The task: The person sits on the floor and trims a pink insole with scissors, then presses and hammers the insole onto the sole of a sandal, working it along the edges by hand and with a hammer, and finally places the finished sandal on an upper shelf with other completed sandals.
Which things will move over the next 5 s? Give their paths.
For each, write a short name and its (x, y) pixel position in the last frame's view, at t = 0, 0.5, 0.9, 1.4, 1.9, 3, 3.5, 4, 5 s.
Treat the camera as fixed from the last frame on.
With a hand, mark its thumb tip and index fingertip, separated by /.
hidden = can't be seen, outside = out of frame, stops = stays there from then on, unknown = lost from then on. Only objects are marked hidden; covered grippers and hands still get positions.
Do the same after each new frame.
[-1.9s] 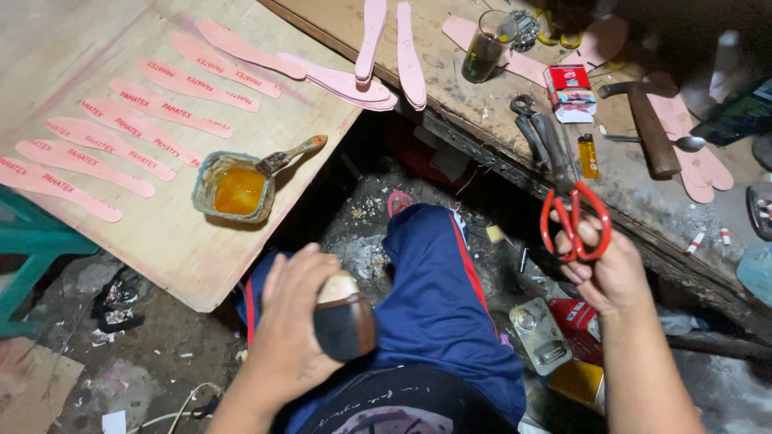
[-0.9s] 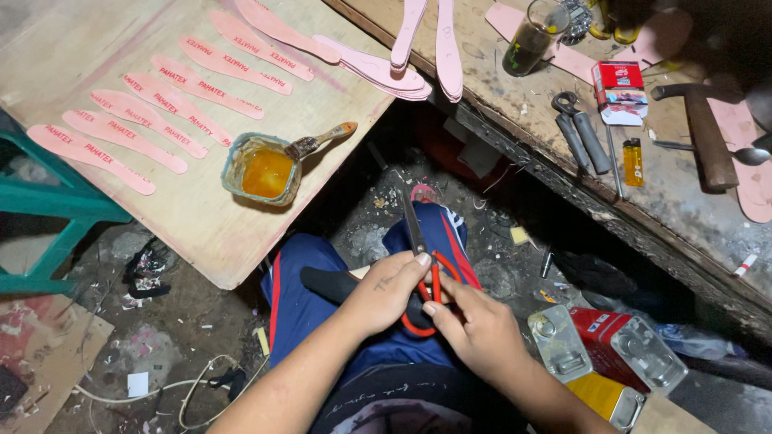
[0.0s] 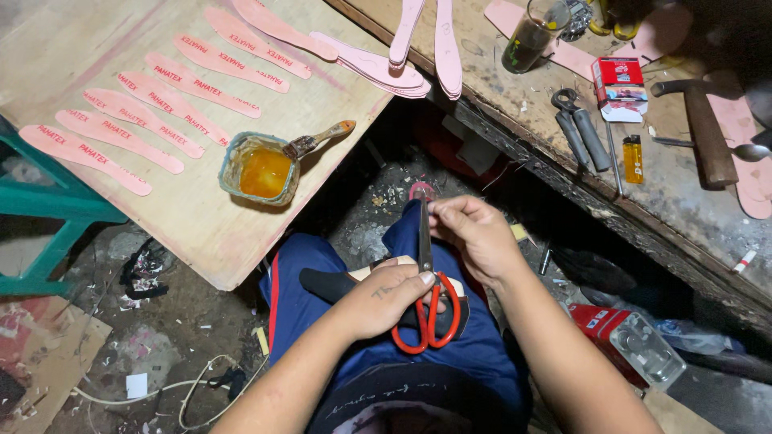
red-handled scissors: (426, 280) (422, 280) (414, 266) (409, 259) (419, 244) (414, 334) (439, 326) (445, 329) (453, 338)
black sandal with brown straps on a last: (368, 285) (364, 288) (391, 300) (390, 302) (379, 300) (290, 283) (329, 249) (330, 254) (334, 276)
left hand: (430, 275)/(432, 303) (423, 280)/(431, 311) (409, 256)/(431, 282) (399, 245)/(432, 279) (421, 256)/(439, 256) (333, 314)/(268, 229) (362, 264)/(289, 209) (361, 273)/(289, 211) (360, 280)/(291, 236)
right hand: (445, 211)/(440, 210) (491, 127)/(494, 122) (615, 67)/(614, 64) (637, 102)/(630, 89) (430, 281)/(444, 250) (463, 350)/(401, 357) (482, 350)/(421, 356) (474, 339)/(432, 362) (494, 340)/(459, 352)

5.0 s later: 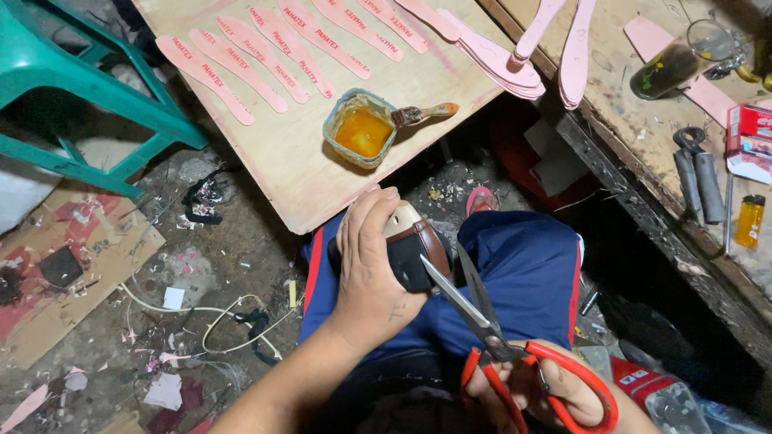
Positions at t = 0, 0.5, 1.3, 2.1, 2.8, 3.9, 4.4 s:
red-handled scissors: (498, 346) (491, 346) (479, 368) (475, 328) (466, 337) (466, 351) (691, 231)
black sandal with brown straps on a last: (413, 248) (408, 251) (405, 247) (368, 260) (388, 261) (390, 263) (359, 278)
left hand: (431, 260)/(389, 197) (430, 256)/(378, 200) (429, 260)/(373, 193) (406, 258)/(360, 176) (410, 282)/(395, 197) (410, 301)/(398, 207) (377, 298)/(353, 203)
right hand: (546, 360)/(499, 361) (543, 363)/(474, 369) (483, 398)/(471, 387) (476, 366)/(458, 322) (486, 365)/(455, 354) (479, 381)/(463, 373) (664, 271)/(691, 255)

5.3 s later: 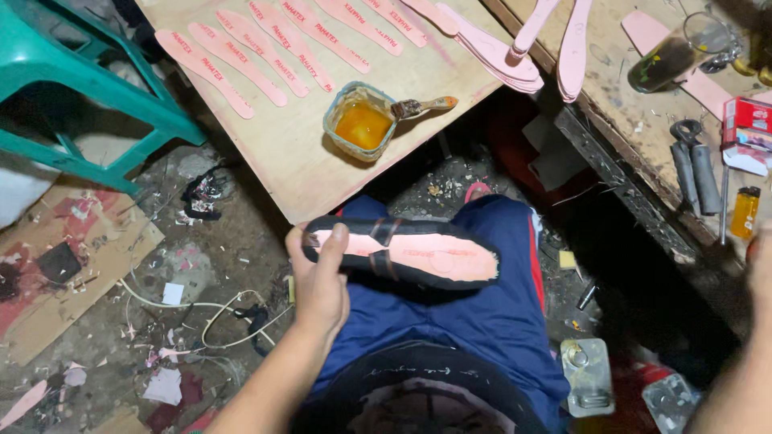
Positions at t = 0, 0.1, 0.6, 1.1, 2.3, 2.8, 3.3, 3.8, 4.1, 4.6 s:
black sandal with brown straps on a last: (401, 253) (416, 255) (429, 269) (425, 251) (440, 237) (431, 248) stops
pink PANATEX insole: (203, 71) (203, 71) (203, 71) (197, 67) (456, 249) (444, 243) (442, 242) (442, 242) (441, 244) (435, 242)
left hand: (336, 233)/(320, 221) (362, 238)/(339, 225) (284, 223)/(286, 223) (252, 92)/(217, 99) (381, 254)/(373, 227) (370, 256)/(370, 211) (375, 246)/(372, 211) (375, 243)/(373, 211) (373, 241)/(372, 212) (366, 240)/(367, 213)

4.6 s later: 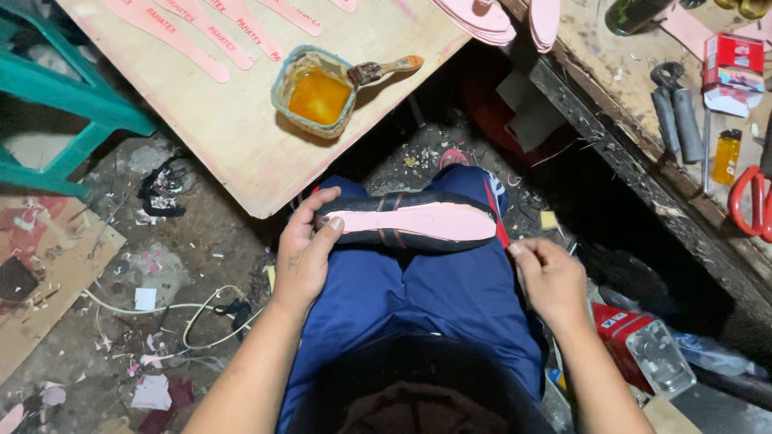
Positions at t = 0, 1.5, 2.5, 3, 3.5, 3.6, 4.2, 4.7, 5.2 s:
black sandal with brown straps on a last: (408, 223) (395, 231) (406, 223) (415, 227) (417, 219) (423, 218) (411, 216) (407, 222) (415, 217)
pink PANATEX insole: (413, 221) (394, 248) (412, 223) (424, 230) (424, 217) (429, 215) (413, 212) (405, 216) (417, 212)
wooden-handled hammer: hidden hidden outside outside (739, 189) (725, 198) (465, 251) (464, 242) (416, 250)
left hand: (340, 226)/(338, 195) (383, 254)/(356, 217) (374, 225)/(348, 200) (398, 233)/(369, 209) (392, 218)/(372, 200) (383, 209)/(368, 185) (365, 202)/(357, 193) (360, 201)/(355, 192) (330, 196)/(355, 195)
right hand: (519, 248)/(517, 242) (408, 255)/(432, 204) (587, 177)/(616, 153) unknown

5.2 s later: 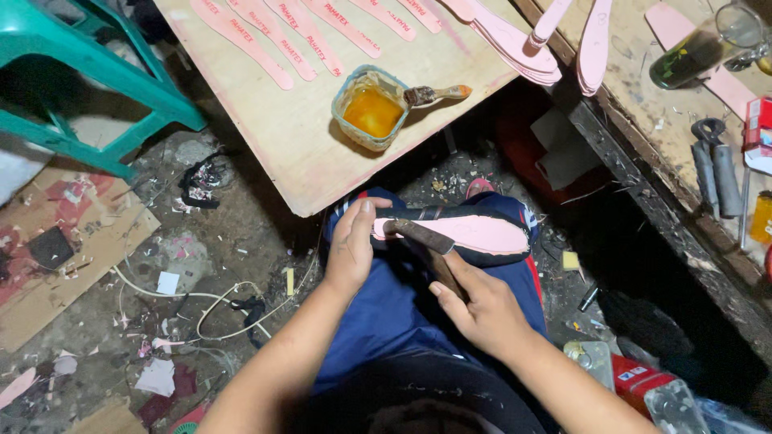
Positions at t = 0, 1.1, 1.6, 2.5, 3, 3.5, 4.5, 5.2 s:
black sandal with brown straps on a last: (444, 236) (447, 234) (446, 232) (441, 233) (444, 237) (483, 234) hidden hidden
wooden-handled hammer: (443, 268) (518, 262) (584, 296) (526, 268) (509, 349) (501, 352) (503, 333) (503, 333)
left hand: (366, 205)/(389, 208) (417, 265)/(422, 206) (415, 262)/(421, 211) (415, 260)/(418, 215) (413, 267)/(421, 207) (477, 285)/(475, 226) (392, 227)/(386, 214) (397, 227)/(393, 213)
right hand: (441, 291)/(448, 242) (511, 298)/(533, 256) (565, 316)/(595, 287) (507, 295)/(535, 250) (516, 389)/(509, 358) (508, 376)/(518, 321) outside unknown

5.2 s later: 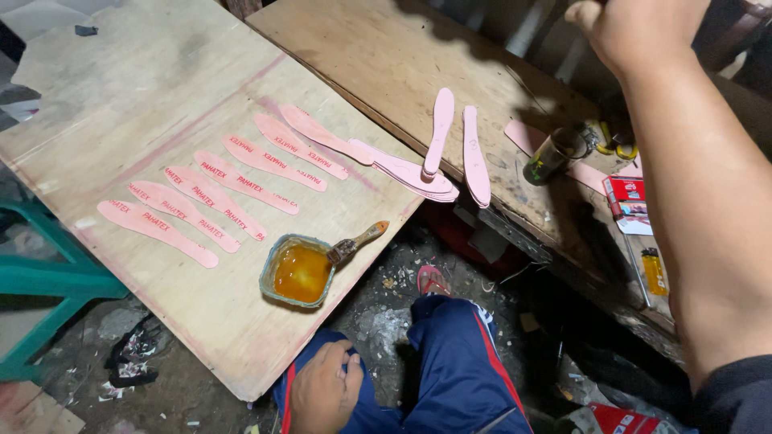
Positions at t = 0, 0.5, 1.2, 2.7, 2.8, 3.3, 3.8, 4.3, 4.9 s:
second black sandal with brown straps on a last: hidden hidden (417, 332) (395, 364) (393, 364) (391, 366) (393, 366) (391, 379) (397, 362)
pink PANATEX insole: (156, 230) (156, 230) (156, 230) (145, 228) (139, 229) (89, 267) (439, 392) (447, 334) (414, 341)
left hand: (356, 359)/(350, 345) (365, 356)/(355, 342) (394, 390)/(365, 324) (219, 244)/(149, 235) (202, 246)/(133, 239) (124, 291)/(102, 289) (339, 380)/(339, 372) (352, 403)/(336, 379) (357, 390)/(333, 339)

